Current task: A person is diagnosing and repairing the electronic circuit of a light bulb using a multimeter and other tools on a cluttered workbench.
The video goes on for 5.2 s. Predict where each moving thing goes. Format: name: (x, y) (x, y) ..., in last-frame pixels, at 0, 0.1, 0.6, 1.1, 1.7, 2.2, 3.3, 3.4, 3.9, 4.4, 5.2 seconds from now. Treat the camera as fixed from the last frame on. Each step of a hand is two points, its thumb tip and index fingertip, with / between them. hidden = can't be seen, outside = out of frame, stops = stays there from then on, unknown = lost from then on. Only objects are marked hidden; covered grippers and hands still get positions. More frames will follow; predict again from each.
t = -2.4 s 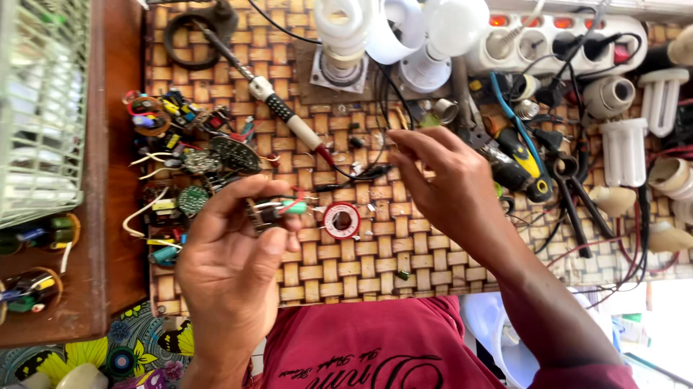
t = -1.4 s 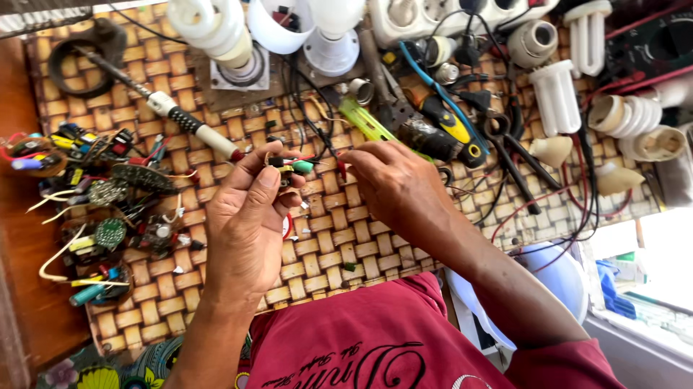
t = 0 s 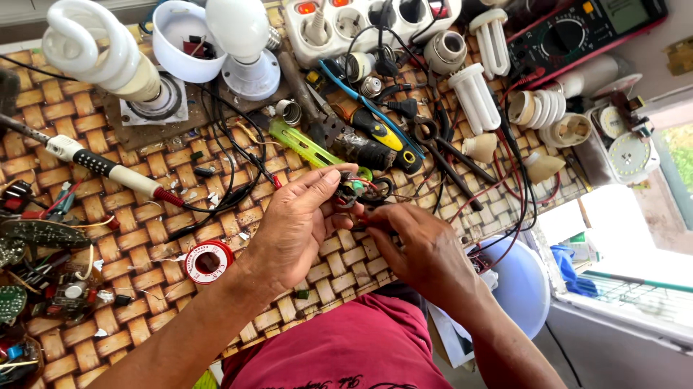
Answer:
small round circuit board with green capacitor: (349, 192) (347, 188) (344, 192) (351, 191) (364, 198) (364, 199) (369, 201) (370, 201) (368, 201) (369, 202) (374, 201)
red alligator clip lead: (363, 219) (362, 220) (373, 217) (379, 217) stops
bare metal alligator clip with thin wire: hidden hidden hidden hidden (395, 209) (391, 209) (397, 179) (397, 176) (393, 192) (390, 196) (386, 174)
left hand: (336, 177)/(355, 169) (334, 176)/(354, 169) (334, 178)/(352, 172) (337, 181)/(358, 175) (350, 190)/(360, 183) (352, 195)/(360, 183) (360, 204)/(364, 185) (361, 202)/(365, 184) (358, 201)/(364, 184) (360, 202)/(366, 184) (364, 202)/(371, 184)
right hand: (369, 231)/(372, 223) (371, 232)/(368, 217) (390, 214)/(390, 198) (396, 217)/(398, 206) (393, 202)/(395, 195) (407, 201)/(390, 197) (407, 194)/(412, 178) (403, 196)/(405, 182) (406, 199)/(402, 186) (406, 201)/(397, 191) (396, 186)/(390, 166)

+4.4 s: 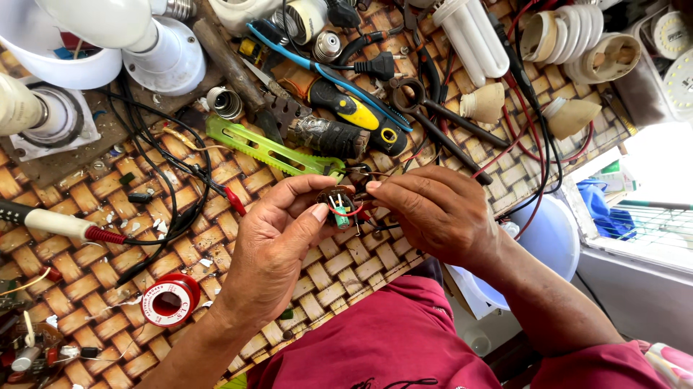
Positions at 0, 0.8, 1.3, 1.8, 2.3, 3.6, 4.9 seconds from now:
small round circuit board with green capacitor: (338, 206) (344, 205) (348, 178) (396, 185) (396, 185) (367, 167) (377, 171)
bare metal alligator clip with thin wire: (363, 197) (355, 168) (438, 113) (410, 157) (412, 170) (378, 141) (384, 154)
left hand: (325, 210)/(333, 183) (329, 211)/(338, 182) (341, 193)/(335, 156) (386, 191)/(392, 165) (387, 192)/(392, 166) (355, 159)/(361, 140) (363, 175)/(366, 155)
right hand: (385, 200)/(371, 189) (370, 180)/(357, 157) (451, 124)/(452, 110) (429, 148)/(431, 142) (440, 159)/(425, 159) (389, 219)/(380, 218) (381, 214)/(384, 209)

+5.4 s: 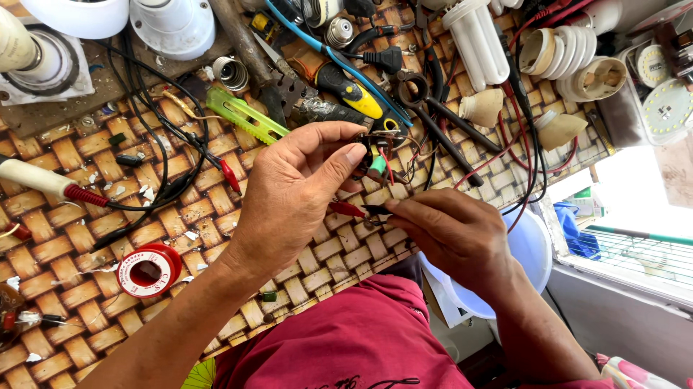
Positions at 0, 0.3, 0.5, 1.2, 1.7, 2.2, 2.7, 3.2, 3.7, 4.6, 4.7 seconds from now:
small round circuit board with green capacitor: (370, 153) (371, 154) (385, 165) (394, 183) (389, 182) (387, 183) (375, 165) stops
red alligator clip lead: (346, 209) (346, 209) (346, 209) (346, 209) (346, 209) (346, 209) (380, 215) (414, 220) (417, 203) stops
black alligator clip lead: (378, 210) (410, 206) (435, 193) (418, 152) (404, 161) (397, 161) (386, 135) (375, 130) stops
bare metal alligator clip with thin wire: (383, 134) (386, 134) (401, 150) (419, 176) (417, 173) (415, 174) hidden hidden hidden hidden hidden
left hand: (361, 151)/(366, 132) (359, 151)/(367, 132) (371, 162)/(385, 141) (384, 178)/(397, 159) (380, 178)/(395, 156) (379, 178)/(393, 154) (365, 160)/(374, 132) (358, 155)/(366, 133) stops
right hand: (393, 218)/(391, 202) (418, 216)/(422, 202) (445, 202)/(446, 183) (421, 156)/(420, 138) (431, 145)/(414, 152) (421, 155)/(405, 150) (347, 229)/(351, 197) (406, 231)/(412, 214) (410, 210)/(415, 198) (412, 208)/(412, 196) (414, 207)/(413, 195)

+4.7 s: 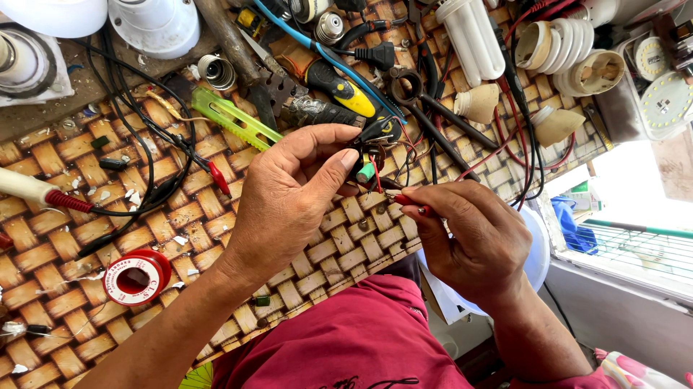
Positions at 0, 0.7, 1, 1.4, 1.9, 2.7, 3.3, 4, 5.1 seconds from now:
red alligator clip lead: (409, 202) (401, 204) (399, 205) (398, 203) (397, 203) (406, 194) (405, 193) (403, 196) (395, 187)
left hand: (353, 158)/(359, 136) (353, 158)/(361, 135) (353, 158)/(362, 137) (354, 158)/(361, 137) (356, 159)/(363, 136) (370, 181)/(383, 167) (371, 179)/(382, 165) (372, 178)/(383, 165) (375, 188)/(378, 168)
right hand: (409, 206)/(408, 195) (396, 207)/(396, 196) (393, 210)/(397, 196) (392, 207)/(395, 195) (392, 210)/(394, 199) (402, 200)/(397, 196) (404, 194)/(403, 187) (399, 202)/(398, 190) (395, 194)/(397, 173)

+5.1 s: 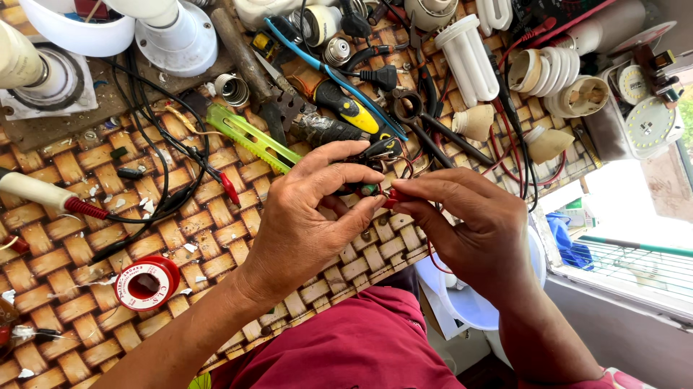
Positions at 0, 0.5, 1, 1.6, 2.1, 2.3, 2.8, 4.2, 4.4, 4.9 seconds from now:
red alligator clip lead: (396, 199) (393, 202) (391, 211) (382, 227) stops
black alligator clip lead: (379, 148) (379, 151) (382, 158) (374, 168) (364, 175) stops
left hand: (377, 199)/(380, 181) (376, 202)/(379, 181) (376, 209)/(381, 188) (372, 227)/(371, 172) (332, 228)/(358, 163) (324, 207)/(350, 164) (335, 195)/(349, 172) (295, 92)/(303, 76) (297, 89)/(305, 75) (286, 78)/(291, 63)
right hand: (396, 205)/(398, 186) (396, 199)/(394, 191) (394, 217)/(395, 200) (444, 189)/(442, 172) (449, 178)/(447, 165) (443, 178)/(441, 167) (422, 156)/(422, 141) (350, 21)/outside outside (311, 22)/(311, 13)

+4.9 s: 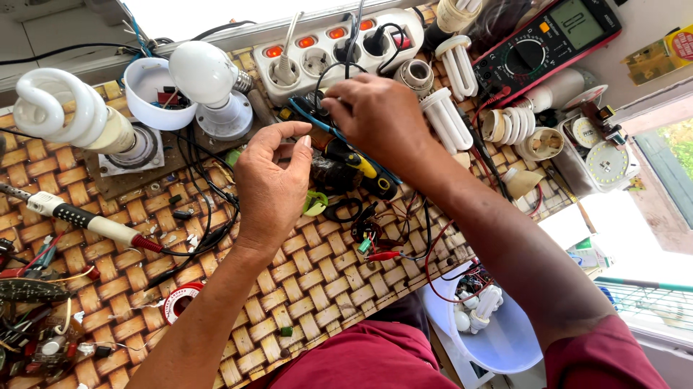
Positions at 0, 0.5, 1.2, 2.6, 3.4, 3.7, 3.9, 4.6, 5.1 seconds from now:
black two-pin power plug with cord: hidden hidden (373, 131) (324, 42) (315, 54) (315, 55) (316, 53) (319, 51) (313, 57)
right hand: (324, 101)/(324, 94) (323, 96)/(325, 96) (367, 140)/(367, 133) (316, 52)/(309, 37) (313, 60)/(309, 57) (310, 58)/(309, 57) (312, 55)/(311, 52) (316, 52)/(313, 45) (310, 58)/(310, 59)

